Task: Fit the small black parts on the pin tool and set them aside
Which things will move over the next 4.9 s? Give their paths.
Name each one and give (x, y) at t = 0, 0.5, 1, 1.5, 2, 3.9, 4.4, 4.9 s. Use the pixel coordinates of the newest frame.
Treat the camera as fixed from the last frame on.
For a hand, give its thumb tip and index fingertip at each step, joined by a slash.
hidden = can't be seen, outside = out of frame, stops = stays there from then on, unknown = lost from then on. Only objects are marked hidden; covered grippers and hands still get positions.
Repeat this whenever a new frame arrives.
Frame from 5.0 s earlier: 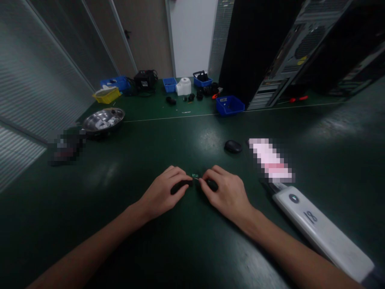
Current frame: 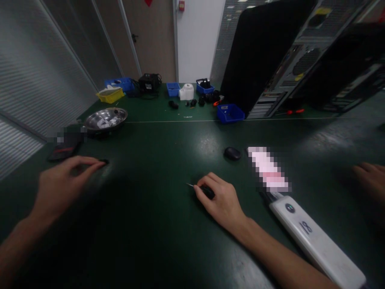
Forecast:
black-handled pin tool: (205, 190) (208, 188) (208, 190) (206, 191) (208, 187) (213, 184) stops
right hand: (198, 186)/(198, 189) (201, 183)/(202, 187) (199, 185)/(201, 188) (198, 187)/(199, 189) (202, 183)/(203, 185) (204, 178)/(205, 182) (204, 179)/(204, 183) (201, 181)/(203, 185)

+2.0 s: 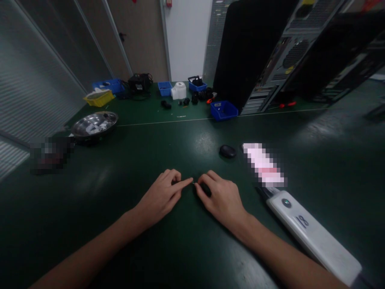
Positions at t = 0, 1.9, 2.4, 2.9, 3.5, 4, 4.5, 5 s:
small black part with green circuit board: hidden hidden hidden (66, 177) (180, 185) (180, 188) stops

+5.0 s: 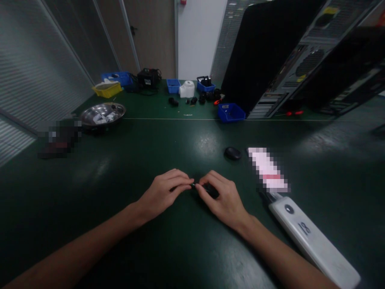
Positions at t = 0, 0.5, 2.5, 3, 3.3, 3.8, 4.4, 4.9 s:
right hand: (199, 186)/(200, 188) (202, 182)/(203, 184) (205, 181)/(206, 186) (204, 181)/(205, 185) (202, 183)/(203, 186) (203, 182)/(205, 185) (203, 183)/(204, 186) (200, 186)/(201, 189)

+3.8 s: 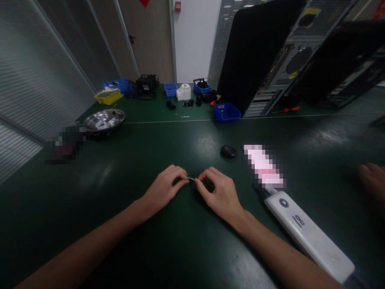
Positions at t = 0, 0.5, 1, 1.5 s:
left hand: (188, 182)/(189, 183) (185, 180)/(191, 177) (184, 185)/(194, 181) (181, 187)/(195, 174)

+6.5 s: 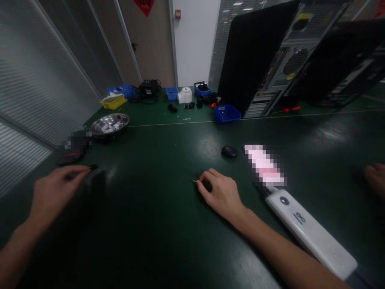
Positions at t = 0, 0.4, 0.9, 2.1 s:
small black part with green circuit board: (86, 169) (183, 182) (185, 185) (182, 185)
left hand: (84, 170)/(85, 169) (186, 186)/(190, 184) (182, 187)/(191, 184) (186, 188)/(196, 177)

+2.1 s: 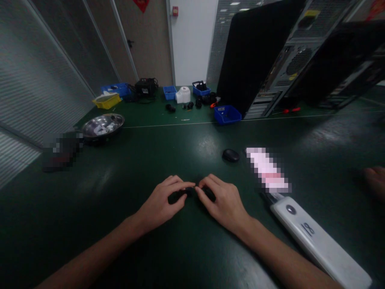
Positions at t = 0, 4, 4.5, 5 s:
right hand: (199, 189)/(199, 191) (205, 185)/(207, 188) stops

